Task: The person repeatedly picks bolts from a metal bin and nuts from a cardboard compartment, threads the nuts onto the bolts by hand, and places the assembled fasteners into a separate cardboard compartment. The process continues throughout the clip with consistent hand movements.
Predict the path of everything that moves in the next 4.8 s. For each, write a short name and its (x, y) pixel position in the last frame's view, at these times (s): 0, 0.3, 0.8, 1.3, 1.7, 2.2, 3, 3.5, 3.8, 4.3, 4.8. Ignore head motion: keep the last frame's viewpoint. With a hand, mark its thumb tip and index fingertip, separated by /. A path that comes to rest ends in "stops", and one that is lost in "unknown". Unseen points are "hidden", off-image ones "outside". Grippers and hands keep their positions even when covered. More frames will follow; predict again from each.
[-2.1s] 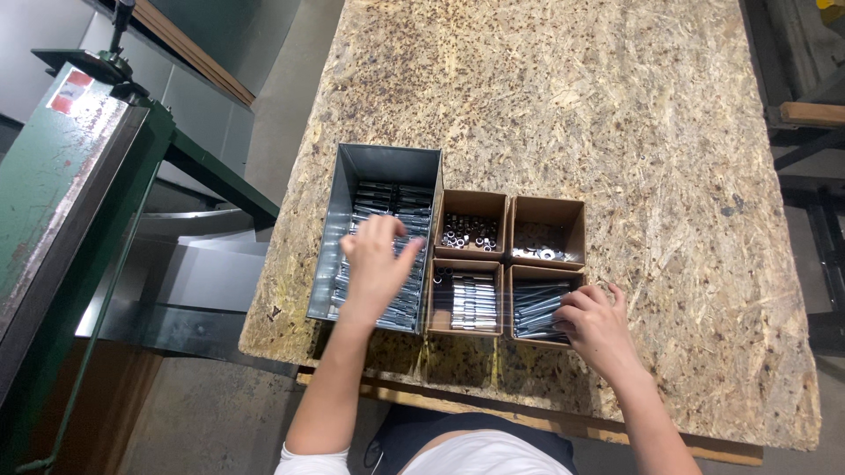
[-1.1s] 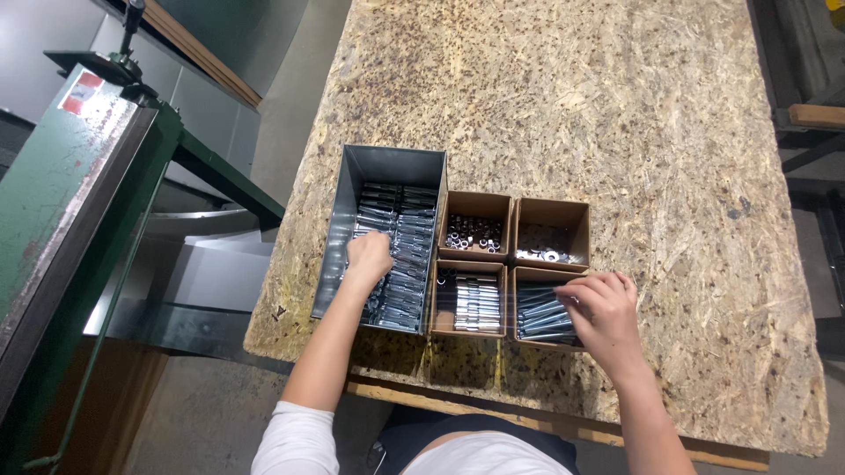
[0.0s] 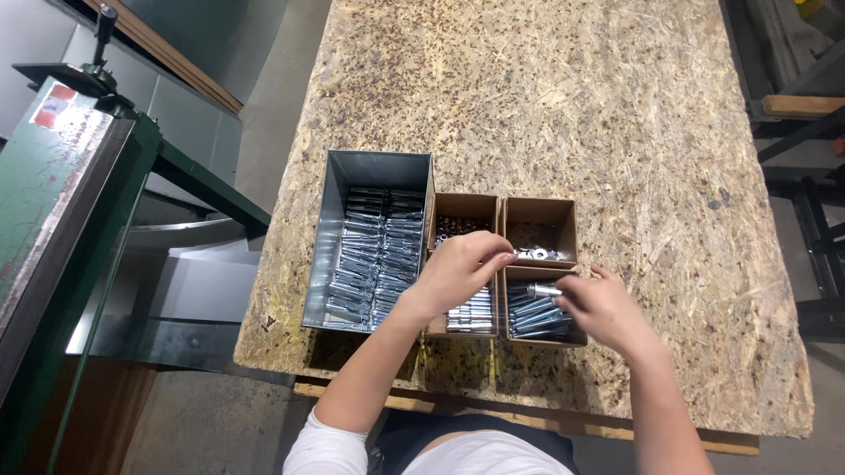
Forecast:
steel anchor bolt: (548, 290) (545, 286) (540, 279) (517, 257) (513, 242) (509, 230) (572, 213) (575, 218) (564, 215) (586, 221) (598, 225)
left hand: (510, 256)/(512, 254) (500, 252)/(502, 252) (511, 273)/(516, 259) (503, 244)/(487, 258) (489, 236)/(492, 248) (495, 205)/(473, 233) (477, 226)/(468, 221) (476, 203)/(474, 207) (549, 206)/(564, 190) (562, 208)/(563, 194) (556, 241)/(563, 231)
right hand: (561, 305)/(559, 296) (551, 328)/(556, 324) (553, 298)/(548, 285) (520, 264)/(509, 249) (519, 252)/(509, 237) (509, 239)/(501, 223) (567, 221)/(569, 211) (571, 228)/(574, 212) (562, 229)/(566, 211) (585, 242)/(587, 228) (596, 241)/(598, 228)

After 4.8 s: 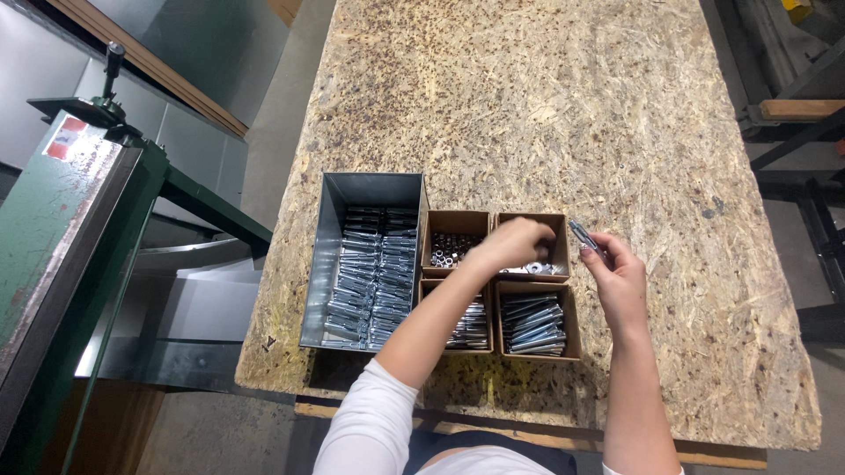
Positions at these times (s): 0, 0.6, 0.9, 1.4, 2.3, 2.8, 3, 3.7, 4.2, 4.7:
steel anchor bolt: (585, 237) (496, 272) (521, 263) (511, 271) hidden hidden hidden hidden hidden hidden
steel anchor bolt: hidden hidden hidden hidden hidden hidden hidden hidden (426, 288) (466, 288)
left hand: (547, 254)/(554, 243) (494, 278)/(492, 268) (429, 283)/(422, 277) (438, 299)/(439, 298) (388, 263)/(379, 277) (354, 253)/(348, 265) (337, 262)/(336, 258) (368, 285)/(362, 283) (418, 285)/(423, 274) (461, 278)/(460, 276)
right hand: (583, 253)/(585, 240) (505, 266)/(498, 253) (538, 264)/(528, 260) (526, 268)/(515, 265) (545, 317)/(537, 306) (558, 310)/(546, 309) (548, 309)/(539, 302) (518, 293)/(513, 292) (447, 312)/(445, 263) (469, 282)/(456, 282)

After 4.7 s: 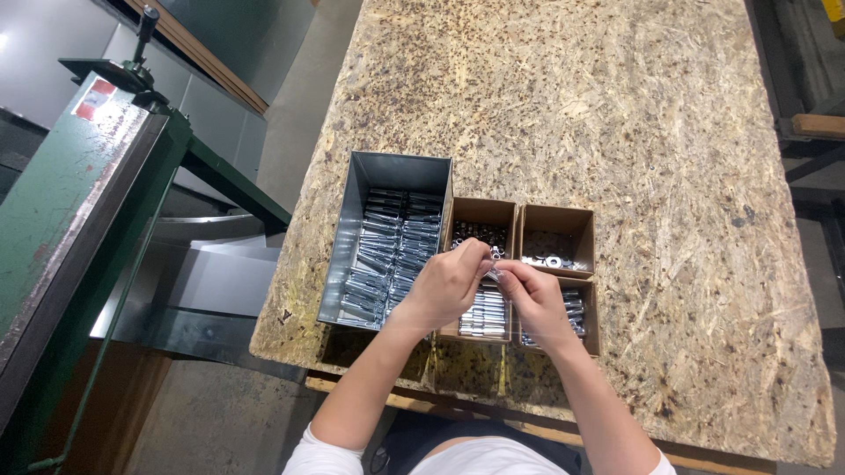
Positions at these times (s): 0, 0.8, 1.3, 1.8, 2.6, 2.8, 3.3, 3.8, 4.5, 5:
steel anchor bolt: (494, 273) (495, 272) (503, 265) (558, 252) (614, 251) (602, 268) (534, 276) (575, 266) (560, 298) hidden
left hand: (490, 263)/(488, 261) (484, 263)/(482, 260) (470, 237)/(461, 280) (474, 235)/(473, 237) (577, 256)/(575, 242) (592, 231)/(590, 229) (524, 267)/(520, 262) (452, 296)/(458, 293) (451, 291)/(456, 289) (454, 282)/(480, 246)
right hand: (497, 268)/(484, 267) (501, 269)/(486, 270) (510, 273)/(502, 264) (561, 258)/(554, 248) (627, 254)/(613, 251) (616, 254)/(598, 254) (544, 265)/(534, 273) (583, 279)/(575, 269) (568, 312)/(562, 296) (564, 331)/(558, 325)

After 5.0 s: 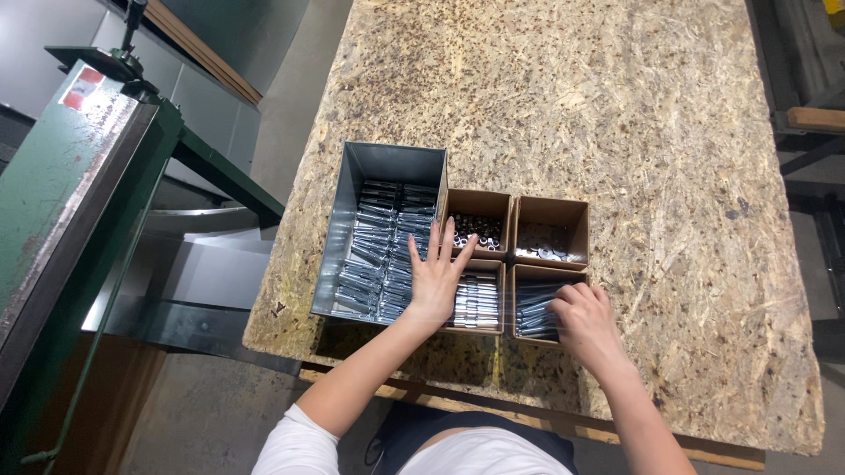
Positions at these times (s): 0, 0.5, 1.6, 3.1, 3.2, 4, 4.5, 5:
steel anchor bolt: hidden hidden hidden (487, 254) (487, 257) (505, 239) (513, 223) (518, 220)
left hand: (449, 272)/(476, 236) (440, 290)/(469, 232) (370, 271)/(373, 274) (480, 241)/(475, 253) (475, 235)/(471, 269) (496, 219)/(483, 235) (505, 207)/(497, 228) (510, 200)/(494, 222)
right hand: (559, 321)/(554, 316) (556, 315)/(552, 301) (548, 305)/(542, 292) (490, 260)/(486, 249) (489, 263)/(487, 251) (503, 244)/(503, 233) (516, 231)/(520, 223) (521, 231)/(529, 220)

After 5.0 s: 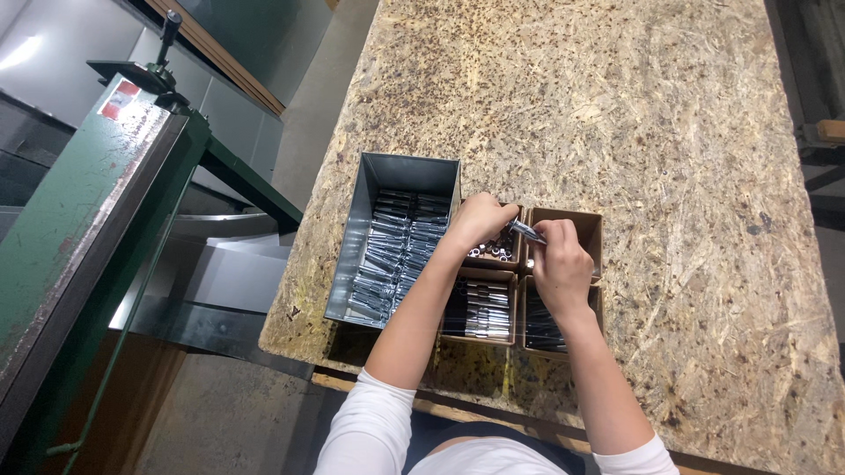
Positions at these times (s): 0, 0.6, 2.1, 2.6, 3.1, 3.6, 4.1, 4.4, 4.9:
steel anchor bolt: (527, 231) (558, 224) (565, 255) (568, 254) (596, 271) hidden hidden hidden hidden
left hand: (518, 211)/(503, 232) (497, 209)/(483, 216) (554, 259)/(560, 240) (454, 276)/(454, 270) (460, 289)/(461, 288) (458, 288)/(478, 257) (452, 291)/(483, 243) (454, 301)/(465, 230) (393, 279)/(391, 265)
right hand: (530, 241)/(538, 231) (552, 234)/(563, 218) (578, 246)/(575, 245) (580, 258)/(568, 265) (605, 281)/(596, 276) (564, 335)/(557, 325) (572, 352)/(569, 348) (576, 340)/(571, 341) (562, 317)/(551, 311)

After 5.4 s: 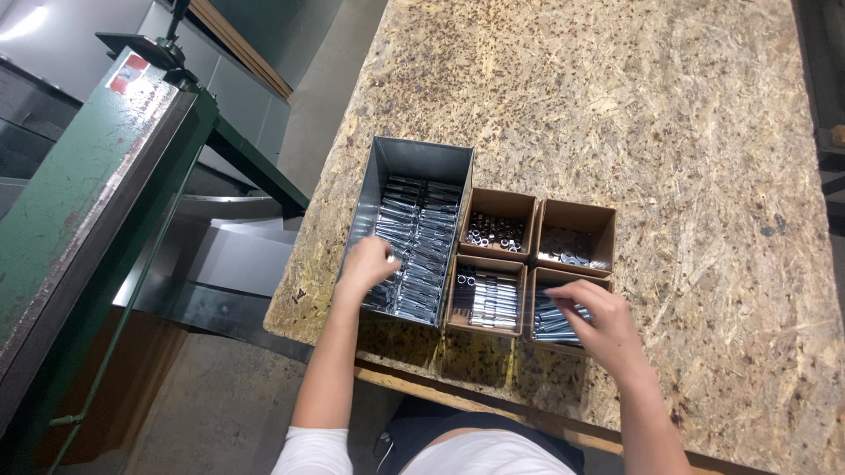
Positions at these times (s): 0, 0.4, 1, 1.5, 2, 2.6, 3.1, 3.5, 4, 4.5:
steel anchor bolt: hidden (499, 257) (519, 256) (524, 250) (545, 231) (549, 223) (554, 227) (563, 227) (595, 230) (630, 231)
left hand: (399, 269)/(389, 268) (503, 268)/(508, 253) (506, 242)/(518, 238) (512, 240)/(520, 234) (541, 215)/(523, 239) (546, 207)/(526, 225) (554, 195)/(541, 208) (531, 190)/(512, 204) (540, 210)/(549, 200) (578, 238)/(584, 219)
right hand: (559, 305)/(549, 298) (497, 278)/(490, 254) (526, 266)/(519, 256) (528, 256)/(518, 249) (553, 246)/(555, 233) (549, 232)/(554, 219) (550, 234)/(556, 225) (559, 237)/(567, 228) (586, 240)/(595, 226) (622, 243)/(638, 230)

